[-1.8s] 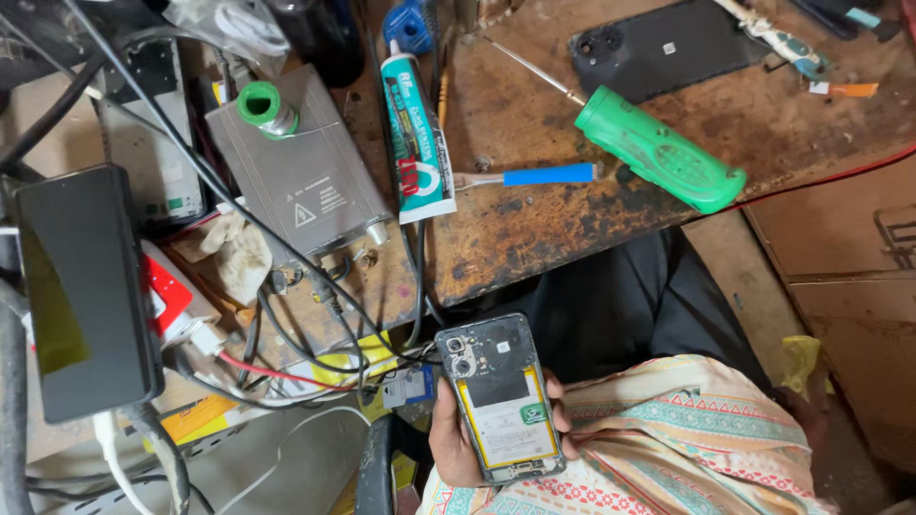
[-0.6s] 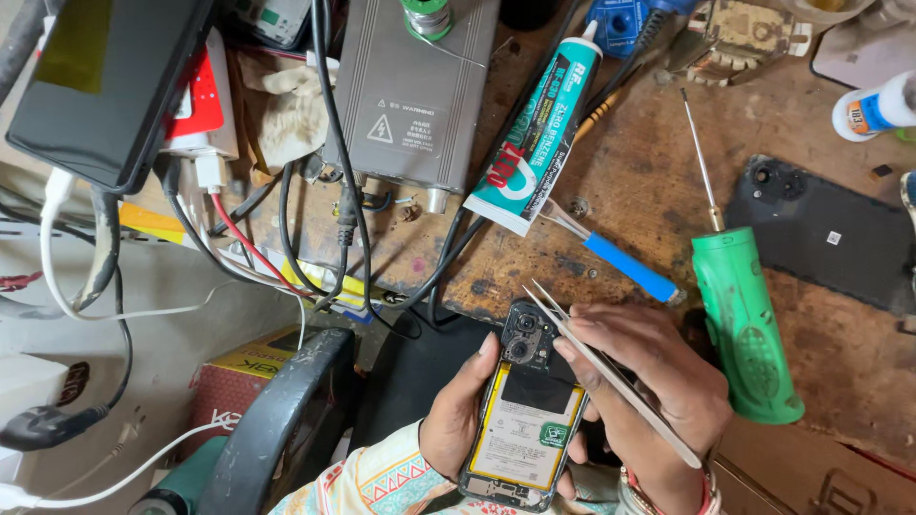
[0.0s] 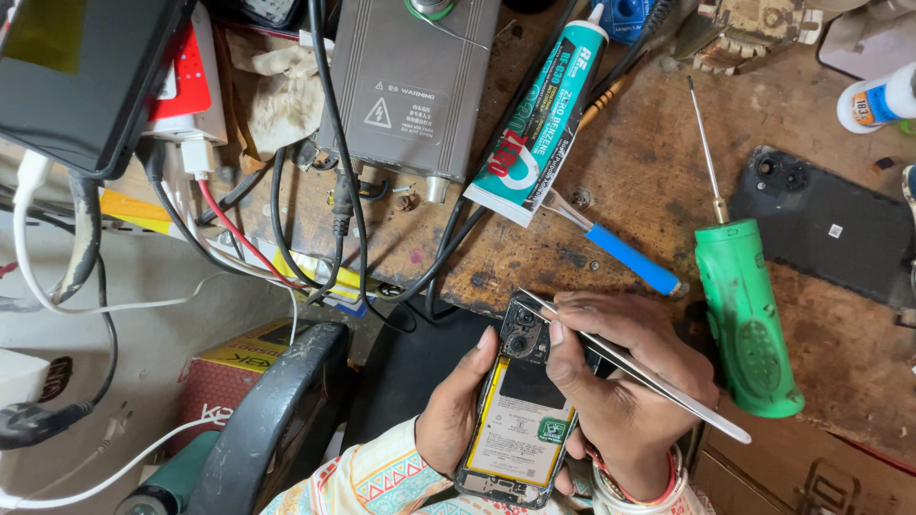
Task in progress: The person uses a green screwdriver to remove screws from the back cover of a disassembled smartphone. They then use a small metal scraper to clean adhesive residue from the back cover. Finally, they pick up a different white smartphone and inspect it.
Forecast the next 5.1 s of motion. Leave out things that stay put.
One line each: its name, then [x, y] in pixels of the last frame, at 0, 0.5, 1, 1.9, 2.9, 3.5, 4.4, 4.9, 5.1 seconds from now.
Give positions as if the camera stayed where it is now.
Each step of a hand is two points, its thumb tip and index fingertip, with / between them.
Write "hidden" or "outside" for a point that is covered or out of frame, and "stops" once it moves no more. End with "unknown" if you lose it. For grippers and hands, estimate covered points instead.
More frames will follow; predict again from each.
opened smartphone with exposed battery: [522, 399] [531, 398] [538, 390] [545, 393] [547, 396] [546, 370] [639, 351] [683, 292] [692, 306]
metal tweezers: [635, 368] [687, 397] [742, 388] [753, 401] [750, 394] [891, 304] stops
left hand: [487, 331]/[578, 373] [488, 330]/[591, 374] [489, 323]/[587, 359] [491, 326]/[590, 356] [491, 330]/[592, 356] [470, 319]/[561, 311] [626, 433]/[537, 214] [609, 335]/[592, 273] [608, 343]/[587, 267]
right hand: [555, 328]/[574, 305] [613, 336]/[638, 320] [653, 337]/[687, 322] [648, 343]/[716, 346] [650, 345]/[703, 342] [904, 355]/outside [640, 423]/[717, 295] [671, 368]/[731, 273] [748, 226]/[739, 167]

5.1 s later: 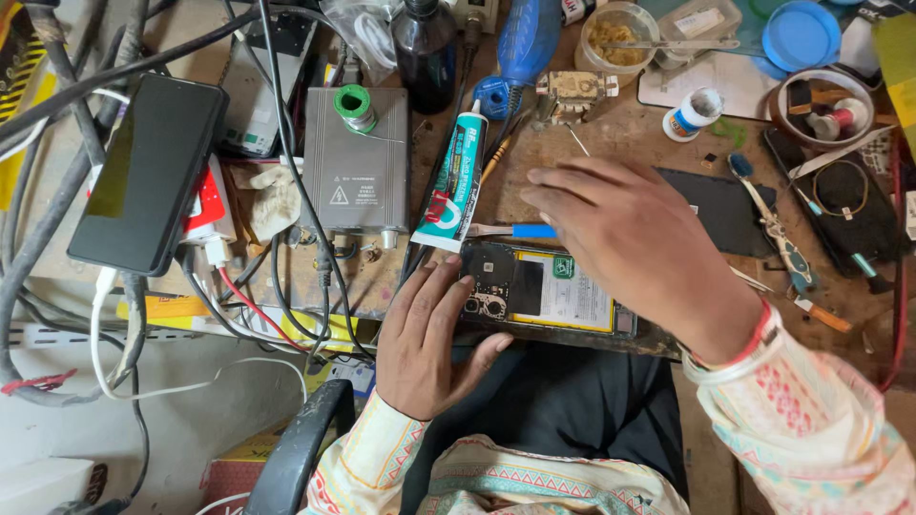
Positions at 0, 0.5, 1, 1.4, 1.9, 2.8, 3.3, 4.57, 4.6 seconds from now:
opened smartphone with exposed battery: [547, 292] [539, 288] [529, 283] [525, 283] [526, 282] [533, 285] [543, 294] stops
small gold screwdriver: [494, 159] [494, 205] [609, 173] [572, 223] [566, 239] [524, 213] stops
dark phone back cover: [711, 213] [711, 213] [711, 213] [711, 213] [711, 213] [711, 213] [683, 217] [399, 324] [387, 323]
worn toothbrush with blue head: [771, 223] [771, 223] [771, 223] [771, 223] [771, 223] [771, 223] [740, 197] [679, 190] [684, 197]
left hand: [506, 336]/[464, 279] [508, 332]/[458, 265] [502, 326]/[462, 290] [501, 328]/[461, 299] [503, 326]/[463, 295] [502, 331]/[466, 294] [503, 333]/[468, 295] [385, 356]/[457, 324] [372, 354]/[450, 323]
right hand: [556, 229]/[536, 196] [522, 186]/[511, 172] [570, 206]/[650, 127] [540, 244]/[591, 193] [533, 251]/[565, 202] [568, 218]/[554, 161] [708, 242]/[707, 176] [605, 279]/[665, 235] [610, 277]/[676, 232]

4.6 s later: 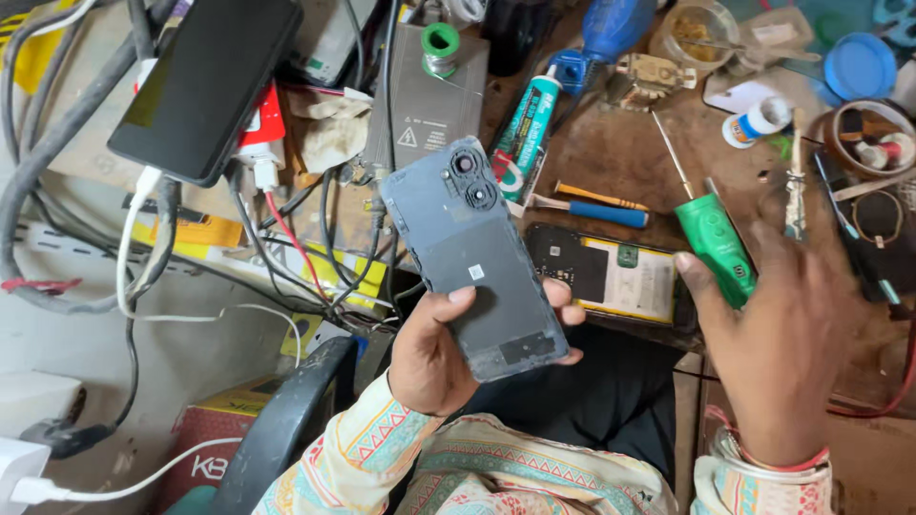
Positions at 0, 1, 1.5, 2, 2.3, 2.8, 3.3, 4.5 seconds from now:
dark phone back cover: [474, 262] [364, 230] [367, 229] [373, 231] [386, 236] [420, 240] [418, 241] [468, 262]
worn toothbrush with blue head: [796, 186] [780, 177] stops
green electric screwdriver: [720, 253] [558, 425] [568, 410] [566, 413] [578, 403] [596, 404] [603, 413] [612, 403]
left hand: [462, 287]/[536, 273] [280, 252]/[432, 193] [286, 254]/[440, 193] [289, 253]/[446, 194] [304, 254]/[451, 197] [338, 236]/[491, 217] [339, 238]/[493, 225] [395, 240]/[535, 277]
right hand: [687, 259]/[761, 226] [569, 444]/[557, 388] [572, 426]/[575, 377] [571, 429]/[573, 380] [583, 419]/[585, 373] [600, 421]/[604, 372] [605, 429]/[608, 377] [610, 414]/[620, 366]

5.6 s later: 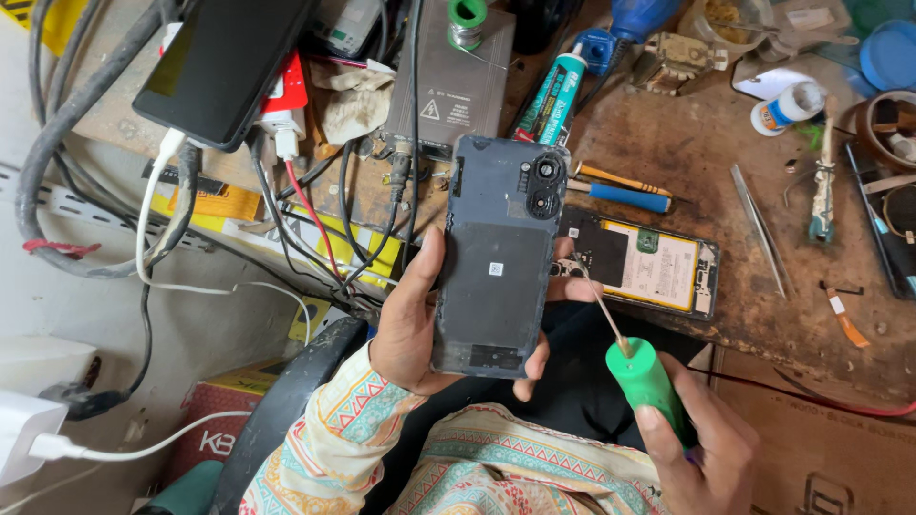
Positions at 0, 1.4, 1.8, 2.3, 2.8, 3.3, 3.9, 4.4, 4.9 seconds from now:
dark phone back cover: [498, 259] [516, 277] [513, 275] [491, 257] [494, 260] [509, 273] [514, 269] stops
green electric screwdriver: [648, 391] [556, 426] [560, 425] [573, 422] [582, 422] [579, 425] [576, 415] stops
left hand: [427, 218]/[564, 232] [454, 223]/[578, 288] [443, 219]/[577, 289] [400, 208]/[562, 262] [394, 207]/[565, 263] [417, 222]/[575, 271] stops
right hand: [647, 406]/[654, 358] [553, 440]/[559, 386] [558, 440]/[562, 384] [570, 437]/[569, 386] [578, 439]/[579, 386] [578, 442]/[580, 386] [576, 433]/[584, 381] [572, 433]/[577, 380] [567, 428]/[574, 375]

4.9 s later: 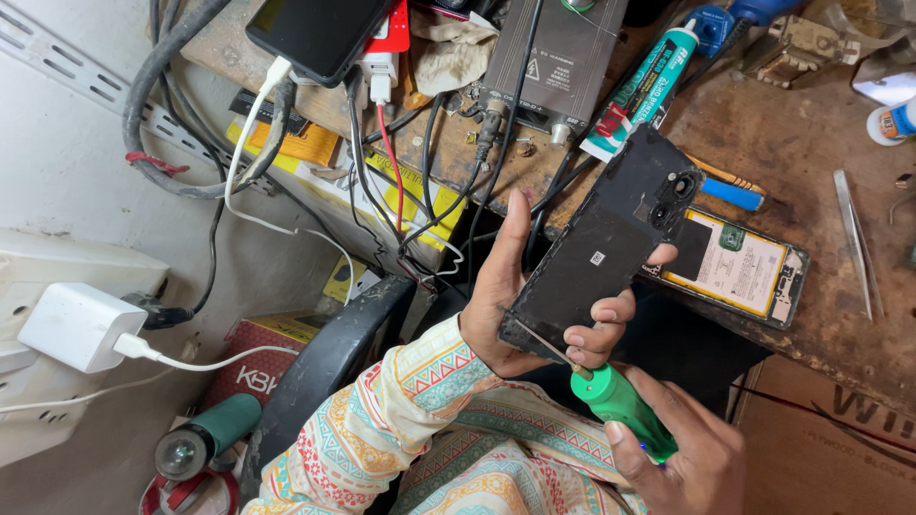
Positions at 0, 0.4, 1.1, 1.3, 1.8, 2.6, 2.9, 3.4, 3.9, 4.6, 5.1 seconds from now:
dark phone back cover: [601, 249] [600, 246] [605, 250] [602, 249] [606, 248] [613, 257] [612, 256] [634, 283] [637, 287] [650, 291] [648, 296]
green electric screwdriver: [623, 408] [619, 407] [618, 410] [617, 409] [618, 409] [622, 414] [625, 414] [654, 409] [658, 408] stops
left hand: [508, 190]/[667, 258] [503, 189]/[666, 255] [554, 208]/[672, 255] [553, 209]/[670, 253] [580, 234]/[664, 254] [596, 253]/[670, 273] [594, 258]/[670, 272] [590, 241]/[677, 309] [588, 247]/[682, 310] [593, 262]/[636, 340] [590, 272]/[649, 324]
right hand: [617, 423]/[630, 372] [615, 422]/[628, 370] [613, 428]/[625, 374] [611, 425]/[627, 374] [612, 420]/[624, 368] [615, 430]/[630, 378] [620, 426]/[633, 375] [645, 424]/[660, 370] [649, 421]/[664, 368] stops

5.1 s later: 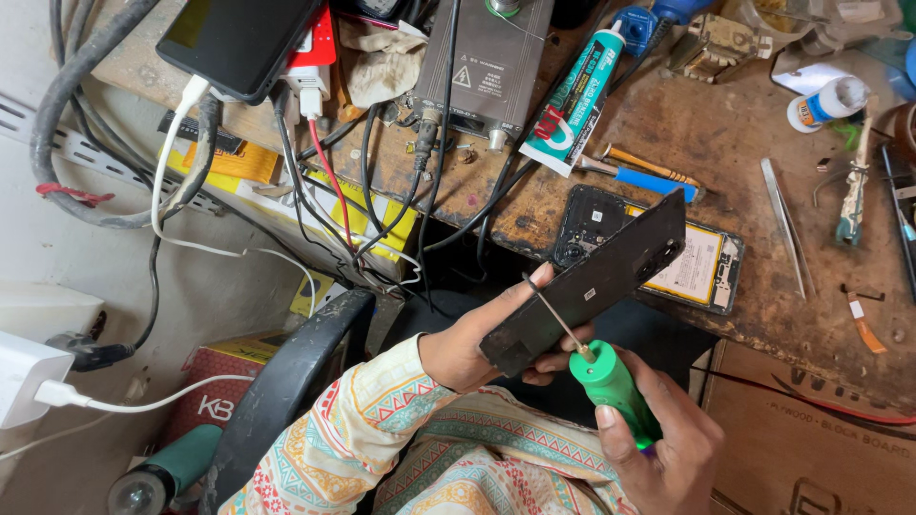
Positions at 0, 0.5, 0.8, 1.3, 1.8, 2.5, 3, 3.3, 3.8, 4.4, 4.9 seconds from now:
dark phone back cover: [591, 285] [590, 285] [589, 283] [589, 282] [589, 283] [602, 300] [598, 297] [596, 294] [598, 296] [606, 300] [608, 306]
green electric screwdriver: [615, 393] [614, 392] [611, 391] [611, 392] [612, 393] [624, 393] [625, 402] [622, 397] [632, 396] [656, 391] [672, 387]
left hand: [533, 266]/[595, 312] [526, 271]/[593, 301] [527, 268]/[588, 310] [529, 267]/[586, 308] [529, 271]/[581, 318] [554, 288]/[581, 340] [533, 281]/[575, 316] [536, 272]/[599, 316] [544, 272]/[596, 326] [537, 270]/[609, 324] [543, 278]/[611, 329]
right hand: [604, 401]/[621, 351] [603, 401]/[617, 352] [603, 397]/[618, 350] [604, 399]/[618, 351] [606, 398]/[618, 351] [617, 400]/[630, 354] [619, 416]/[628, 361] [613, 404]/[626, 357] [624, 404]/[635, 356] [646, 398]/[664, 351] [664, 392]/[684, 348]

